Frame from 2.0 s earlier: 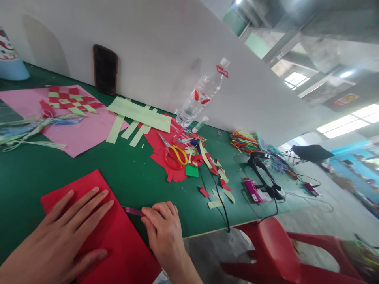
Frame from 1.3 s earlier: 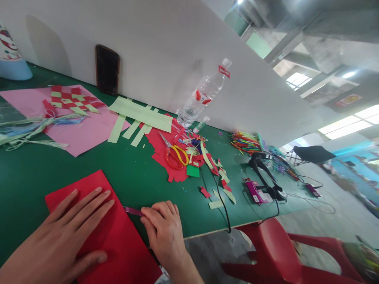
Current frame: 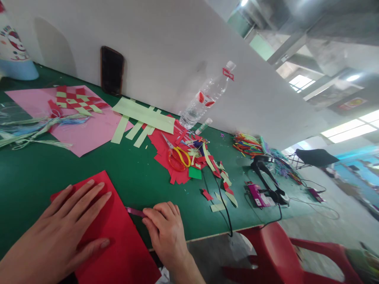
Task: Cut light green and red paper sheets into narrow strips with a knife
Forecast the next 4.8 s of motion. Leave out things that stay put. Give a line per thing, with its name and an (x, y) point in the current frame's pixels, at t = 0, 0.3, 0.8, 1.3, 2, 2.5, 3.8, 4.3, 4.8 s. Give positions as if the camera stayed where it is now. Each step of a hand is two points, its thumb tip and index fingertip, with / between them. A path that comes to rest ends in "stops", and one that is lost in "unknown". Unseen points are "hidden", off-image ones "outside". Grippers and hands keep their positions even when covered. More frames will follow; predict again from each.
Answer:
pink utility knife: (144, 215) (144, 214) (143, 214) (142, 212) (141, 212) (141, 211) (139, 206) stops
left hand: (107, 235)/(110, 194) (107, 238)/(111, 196) (106, 238)/(109, 196) (108, 236)/(111, 194) (109, 239)/(110, 194) (110, 240)/(112, 195) stops
right hand: (145, 215)/(142, 212) (145, 213)/(141, 212) (144, 213)/(140, 211) (142, 212)/(139, 209) (144, 211)/(139, 210) (143, 212)/(138, 208) (140, 206)/(137, 203) stops

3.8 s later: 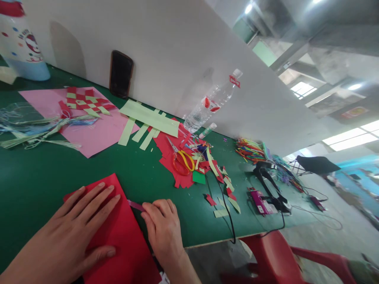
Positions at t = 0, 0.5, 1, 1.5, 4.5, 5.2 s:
folded red paper sheet: (117, 237) (118, 236) (117, 236) (118, 236) (73, 189) (93, 188)
pink utility knife: (144, 209) (145, 208) (144, 207) (143, 206) (185, 228) (163, 239)
left hand: (116, 245)/(119, 197) (114, 247)/(120, 198) (114, 246)/(117, 197) (114, 246)/(116, 198) (120, 225)/(119, 221) (125, 242)/(130, 206)
right hand: (145, 209)/(142, 206) (147, 209)/(142, 204) (147, 207)/(143, 203) (142, 204)/(139, 201) (191, 233)/(185, 227) (171, 241)/(164, 237)

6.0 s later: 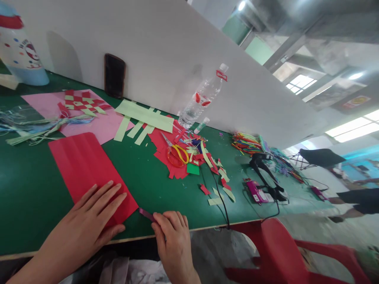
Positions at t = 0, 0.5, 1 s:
pink utility knife: (154, 219) (154, 210) (151, 206)
right hand: (158, 221)/(154, 216) (158, 212)/(154, 209) (155, 206)/(150, 203)

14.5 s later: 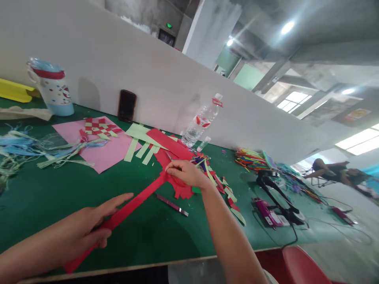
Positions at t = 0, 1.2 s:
long red paper strip: (120, 216) (110, 165)
light green paper strip: (131, 149) (112, 148)
left hand: (110, 230)/(128, 199) (118, 166)/(118, 162)
right hand: (166, 169)/(166, 174) (120, 171)/(117, 173)

